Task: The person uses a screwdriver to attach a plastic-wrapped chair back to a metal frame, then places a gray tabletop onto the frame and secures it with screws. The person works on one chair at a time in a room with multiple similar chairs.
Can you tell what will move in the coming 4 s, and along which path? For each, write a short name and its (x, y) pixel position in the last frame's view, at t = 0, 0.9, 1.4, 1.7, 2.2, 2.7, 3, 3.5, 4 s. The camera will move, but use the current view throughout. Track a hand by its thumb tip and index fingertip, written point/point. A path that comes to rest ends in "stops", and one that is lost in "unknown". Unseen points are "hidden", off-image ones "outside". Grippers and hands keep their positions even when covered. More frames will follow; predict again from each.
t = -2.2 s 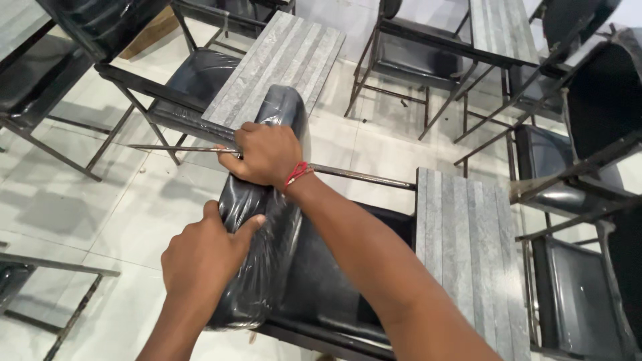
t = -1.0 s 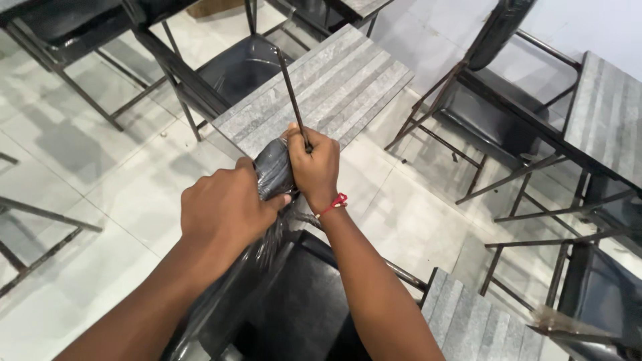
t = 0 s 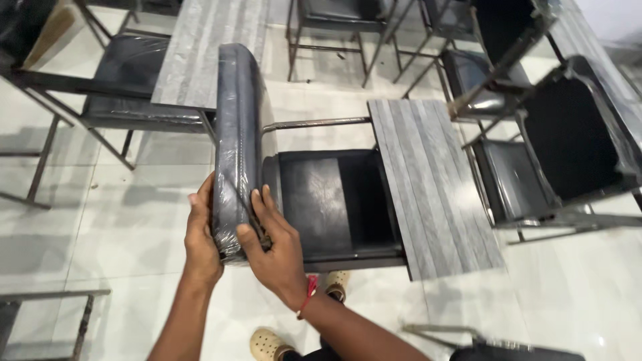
green-handled screwdriver: (261, 233) (297, 223) (431, 248) (431, 278) (440, 264) (361, 294) outside outside outside
black chair with gray tabletop: (321, 206) (342, 201) (349, 209) (341, 206) (344, 201) (334, 206) stops
left hand: (192, 193)/(220, 171) (258, 213)/(227, 200) (280, 231)/(231, 230) (276, 245)/(237, 221) (296, 254)/(250, 206) (327, 307)/(307, 281) outside outside outside
right hand: (241, 226)/(260, 190) (287, 225)/(288, 190) (433, 253)/(439, 226) (432, 280)/(435, 260) (436, 268)/(434, 254) (359, 304)/(360, 303) outside outside outside

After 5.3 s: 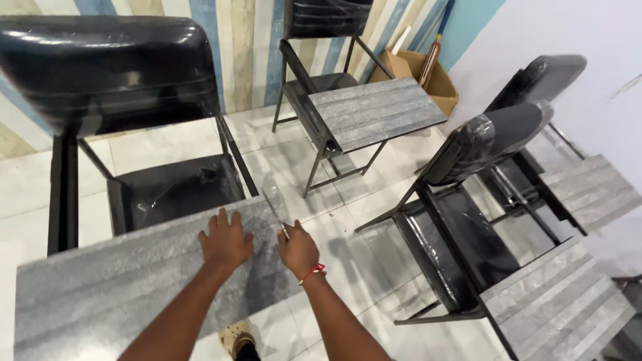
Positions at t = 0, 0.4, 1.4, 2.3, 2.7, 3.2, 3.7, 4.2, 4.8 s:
green-handled screwdriver: (285, 232) (279, 219) (297, 204) (284, 190) (282, 196) (287, 197) (298, 185) (301, 184) (301, 213)
left hand: (251, 236)/(236, 214) (264, 233)/(247, 212) (286, 222)/(262, 210) (284, 206)/(254, 197) (282, 208)/(255, 198) (285, 186)/(263, 189) (289, 185)/(269, 181) (283, 176)/(271, 173) (294, 219)/(285, 213)
right hand: (280, 232)/(282, 224) (276, 219)/(278, 217) (291, 210)/(298, 204) (283, 194)/(285, 194) (280, 199)/(281, 200) (287, 199)/(288, 200) (294, 188)/(295, 189) (297, 186)/(294, 189) (305, 217)/(297, 223)

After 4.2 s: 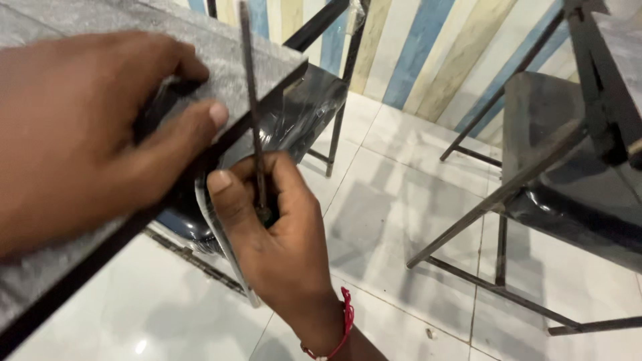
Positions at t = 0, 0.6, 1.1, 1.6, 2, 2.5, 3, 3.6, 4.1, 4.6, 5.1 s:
green-handled screwdriver: (262, 191) (165, 294) (180, 270) (192, 241) (202, 236) (220, 253) (220, 250) (229, 224) (253, 215) (238, 219) (250, 213)
left hand: (212, 112)/(186, 79) (38, 290)/(42, 228) (124, 285)/(123, 261) (184, 164)/(175, 173) (170, 167)/(161, 173) (174, 158)/(161, 150) (168, 161)/(163, 153) (155, 166)/(153, 147) (202, 144)/(180, 143) (193, 149)/(182, 139) (195, 149)/(185, 146)
right hand: (215, 176)/(225, 190) (154, 326)/(132, 323) (190, 285)/(162, 292) (193, 260)/(180, 271) (204, 251)/(198, 247) (230, 253)/(215, 264) (204, 266)/(228, 244) (236, 248)/(239, 239) (259, 239)/(276, 224) (247, 239)/(255, 226) (266, 227)/(258, 236)

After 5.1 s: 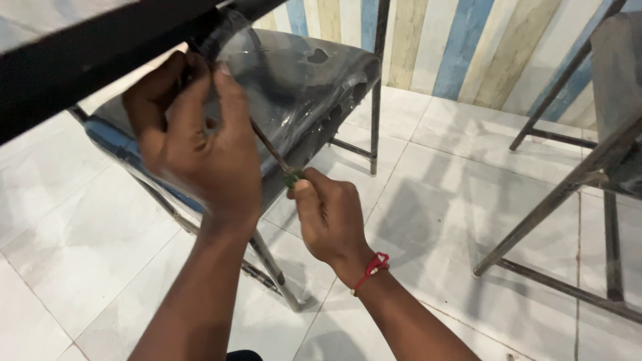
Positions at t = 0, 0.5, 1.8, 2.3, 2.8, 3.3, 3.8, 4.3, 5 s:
green-handled screwdriver: (283, 164) (280, 171) (292, 162) (273, 187) (270, 181) (284, 165) (278, 173) (274, 179) (282, 169)
left hand: (222, 74)/(213, 69) (225, 67)/(213, 60) (233, 68)/(217, 61) (219, 68)/(211, 53) (214, 72)/(195, 45) (219, 77)/(208, 51) (221, 69)/(200, 51) (217, 73)/(206, 54) (223, 74)/(207, 58)
right hand: (299, 179)/(291, 193) (278, 193)/(292, 196) (293, 184)/(307, 173) (265, 205)/(278, 186) (277, 201)/(271, 204) (302, 188)/(290, 179) (285, 201)/(298, 177) (275, 206)/(288, 184) (290, 196)/(298, 172)

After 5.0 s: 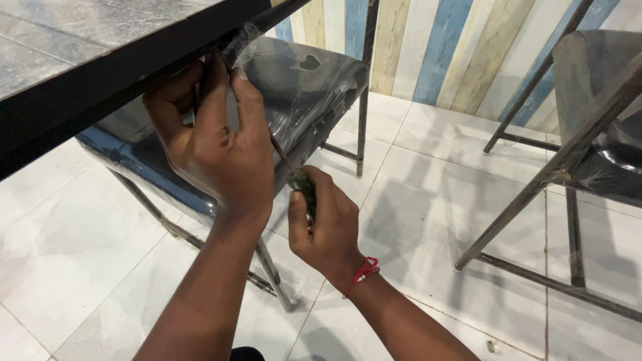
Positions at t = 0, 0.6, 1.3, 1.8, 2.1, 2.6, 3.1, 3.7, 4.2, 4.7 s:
green-handled screwdriver: (288, 165) (285, 169) (287, 169) (299, 165) (295, 165) (289, 163) (274, 174) (281, 175) (282, 170) (269, 190)
left hand: (239, 78)/(226, 63) (236, 75)/(230, 61) (237, 75)/(227, 53) (250, 77)/(229, 61) (247, 72)/(229, 58) (238, 76)/(226, 55) (230, 78)/(223, 64) (229, 75)/(213, 62) (223, 77)/(212, 71) (229, 82)/(219, 66)
right hand: (296, 190)/(302, 168) (292, 189)/(291, 182) (294, 189)/(296, 182) (309, 181)/(311, 177) (309, 178)/(303, 189) (291, 184)/(300, 178) (272, 200)/(284, 176) (289, 198)/(284, 211) (288, 192)/(300, 184) (271, 214)/(279, 194)

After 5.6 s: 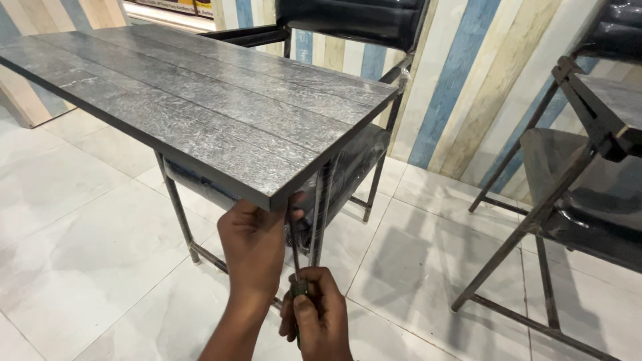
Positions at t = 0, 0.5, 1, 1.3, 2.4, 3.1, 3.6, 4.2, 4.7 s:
green-handled screwdriver: (297, 273) (296, 272) (302, 266) (324, 253) (332, 260) (327, 256) (327, 263) (333, 261) (333, 259)
left hand: (287, 198)/(295, 195) (291, 191)/(292, 185) (276, 183)/(273, 178) (279, 182)/(276, 171) (300, 183)/(293, 172) (289, 185)/(289, 178) (285, 187)/(287, 176) stops
right hand: (302, 294)/(295, 282) (293, 292)/(295, 273) (315, 282)/(297, 277) (336, 270)/(332, 257) (339, 280)/(340, 275) (340, 277)/(343, 262) (332, 284)/(341, 268) (338, 279)/(351, 262) (344, 278)/(346, 260)

